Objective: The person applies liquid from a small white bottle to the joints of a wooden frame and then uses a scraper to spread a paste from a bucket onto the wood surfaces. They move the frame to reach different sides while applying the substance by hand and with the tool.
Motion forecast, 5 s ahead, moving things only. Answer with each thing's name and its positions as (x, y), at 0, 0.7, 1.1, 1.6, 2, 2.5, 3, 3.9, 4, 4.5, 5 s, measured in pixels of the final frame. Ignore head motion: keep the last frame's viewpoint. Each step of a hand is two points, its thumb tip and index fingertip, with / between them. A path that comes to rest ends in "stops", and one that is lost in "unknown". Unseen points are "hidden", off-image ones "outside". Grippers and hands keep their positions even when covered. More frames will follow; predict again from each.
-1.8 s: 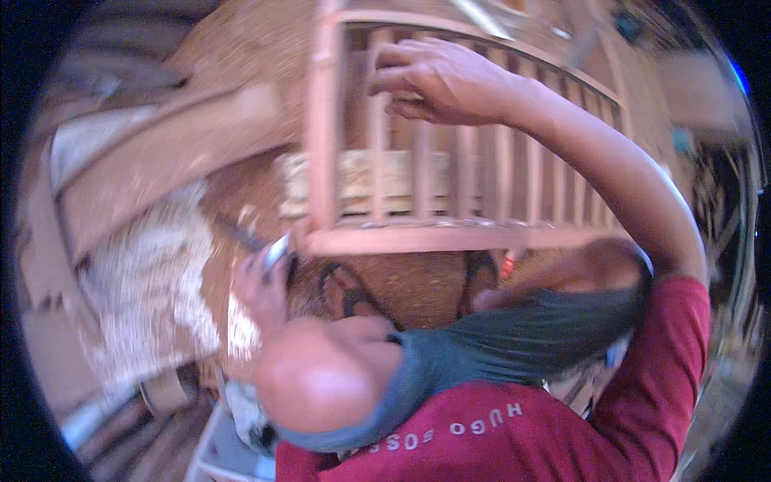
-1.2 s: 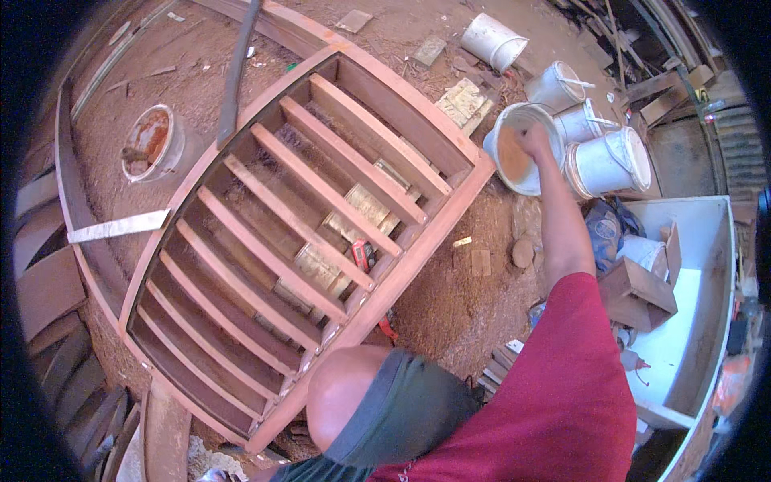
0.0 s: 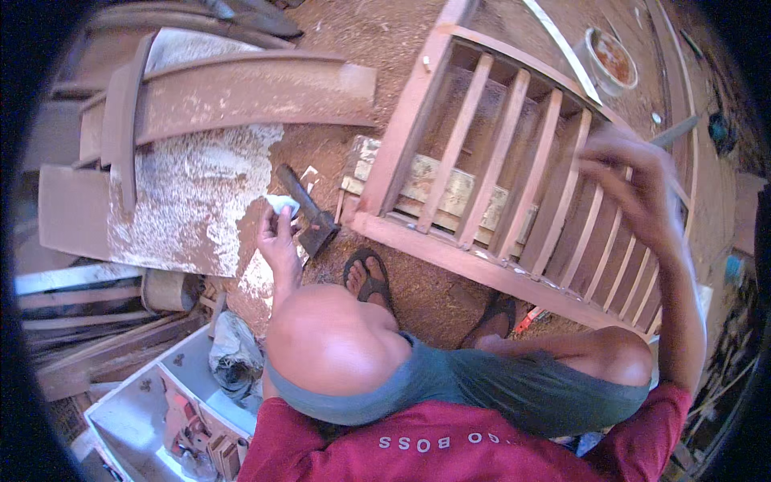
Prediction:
small white glue bottle: (283, 205) (279, 226) (280, 224) (291, 222) (313, 220) (313, 221) (310, 213) (365, 98) (397, 73) (570, 125) (584, 242)
left hand: (287, 207)/(283, 199) (283, 232)/(275, 223) (282, 228)/(274, 221) (294, 228)/(286, 218) (317, 227)/(309, 215) (317, 227)/(309, 218) (314, 220)/(308, 210) (368, 104)/(364, 92) (402, 81)/(399, 71) (571, 130)/(569, 120) (580, 246)/(583, 238)
right hand: (597, 178)/(591, 164) (377, 201)/(377, 197) (381, 200)/(367, 197) (397, 214)/(373, 194) (400, 210)/(371, 189) (390, 223)/(364, 205) (384, 205)/(360, 186) (556, 185)/(567, 184) (557, 217)/(569, 218) (533, 312)/(537, 313) (586, 288)/(602, 277)

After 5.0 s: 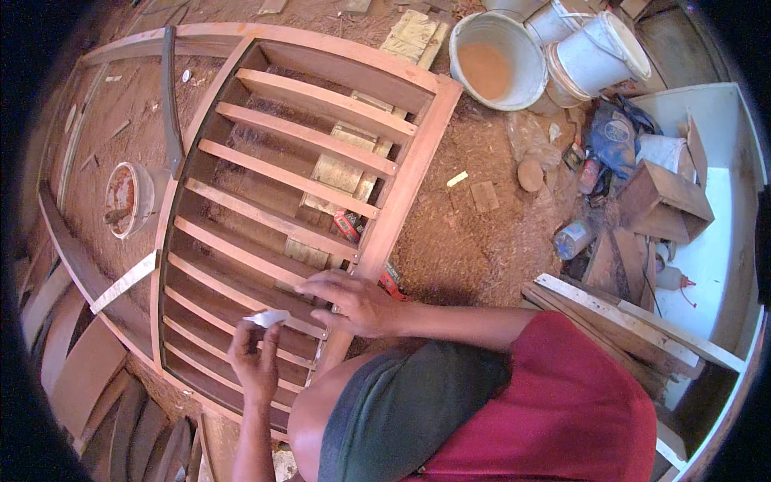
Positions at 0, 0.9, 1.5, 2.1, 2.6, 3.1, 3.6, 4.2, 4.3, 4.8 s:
small white glue bottle: (270, 318) (337, 235) (471, 131) (498, 115) (507, 102) (501, 102) (499, 104) (512, 81) (507, 72) (491, 65)
left hand: (273, 328)/(266, 320) (294, 344)/(281, 315) (296, 358)/(285, 322) (295, 363)/(285, 322) (299, 362)/(287, 320) (300, 356)/(288, 321) (300, 357)/(286, 321) (297, 359)/(289, 320) (295, 361)/(286, 322) (295, 362)/(284, 327)
right hand: (314, 319)/(302, 288) (338, 249)/(337, 230) (463, 137)/(470, 131) (495, 118)/(501, 114) (505, 105)/(512, 101) (498, 103)/(503, 99) (498, 105)/(501, 102) (509, 83)/(517, 81) (506, 73)/(512, 70) (485, 64)/(495, 62)

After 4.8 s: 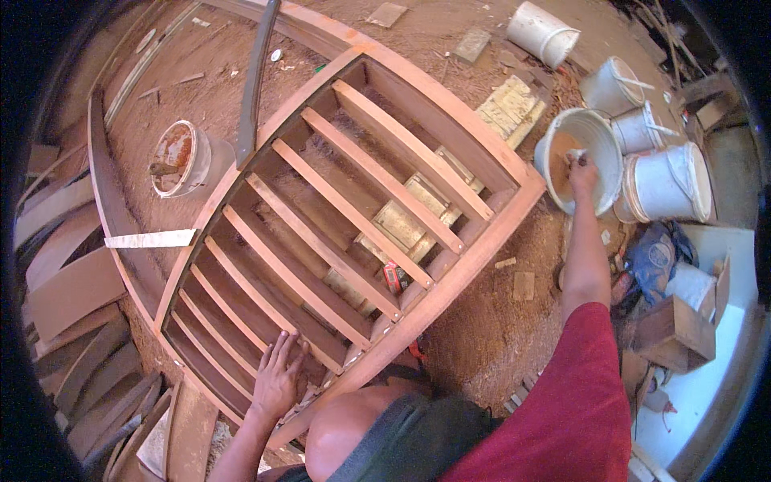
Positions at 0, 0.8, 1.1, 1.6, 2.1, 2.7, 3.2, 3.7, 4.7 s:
left hand: (303, 378)/(305, 345) (310, 386)/(309, 352) (312, 394)/(301, 360) (319, 428)/(302, 398) (299, 448)/(293, 428) outside outside outside (189, 389)/(186, 380)
right hand: (571, 154)/(579, 155) (570, 149)/(577, 147) (584, 158)/(591, 162) (611, 143)/(612, 157) (436, 369)/(436, 353) outside outside/(625, 471) outside (189, 142)/(192, 129)

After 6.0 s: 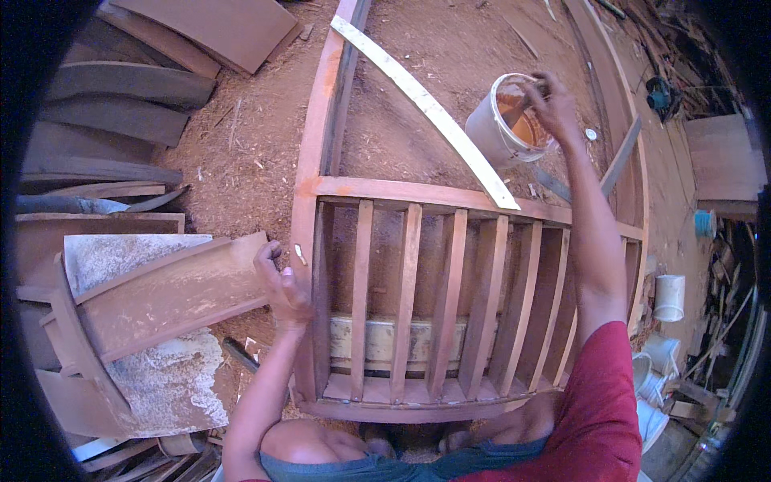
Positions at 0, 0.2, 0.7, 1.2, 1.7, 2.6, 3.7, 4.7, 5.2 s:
metal scraper with wooden handle: (520, 106) (525, 106) (512, 103) (538, 129) (515, 105) (532, 113) (506, 102) (505, 100) (553, 119)
right hand: (525, 84)/(534, 78) (533, 104)/(546, 101) (517, 124)/(518, 121) (547, 129)/(545, 126) (519, 113)/(522, 108) (537, 115)/(535, 126) (504, 111)/(508, 108) (504, 105)/(510, 109) (558, 124)/(548, 116)

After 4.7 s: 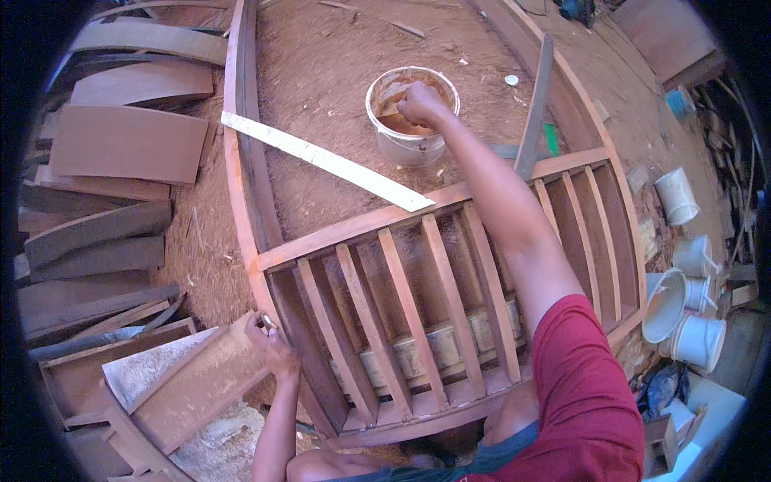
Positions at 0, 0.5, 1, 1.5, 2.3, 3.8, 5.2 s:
metal scraper with wooden handle: (395, 101) (431, 96) (636, 306) (651, 369) (629, 393) (323, 418) (349, 430)
left hand: (271, 327)/(259, 314) (264, 322)/(254, 310) (252, 300)/(240, 287) (340, 327)/(331, 296) (269, 385)/(264, 360) (320, 431)/(298, 430) (315, 446)/(314, 435)
right hand: (399, 105)/(409, 105) (442, 98)/(433, 95) (634, 325)/(635, 299) (651, 374)/(653, 363) (641, 383)/(641, 375) (332, 418)/(338, 417) (375, 431)/(351, 425)

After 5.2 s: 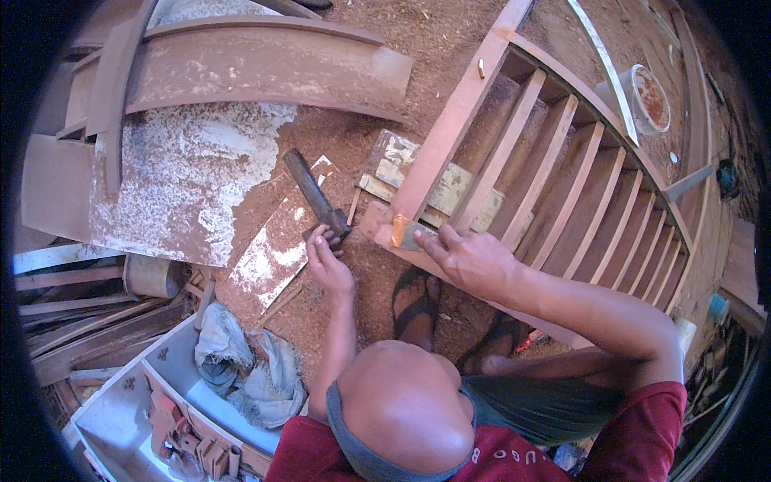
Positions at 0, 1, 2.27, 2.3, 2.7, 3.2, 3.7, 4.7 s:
metal scraper with wooden handle: (416, 237) (418, 236) (411, 226) (410, 228) (415, 233) (460, 259) (636, 288) (629, 387)
left hand: (317, 237)/(323, 225) (327, 243)/(333, 229) (328, 244)/(336, 230) (329, 244)/(337, 230) (326, 245)/(334, 231) (303, 240)/(318, 230) (336, 95)/(346, 82) (591, 245)/(600, 229)
right hand: (449, 260)/(424, 234) (456, 257)/(426, 232) (435, 251)/(424, 227) (433, 251)/(423, 226) (439, 261)/(428, 236) (481, 283)/(475, 268) (644, 292)/(633, 279) (627, 387)/(631, 387)

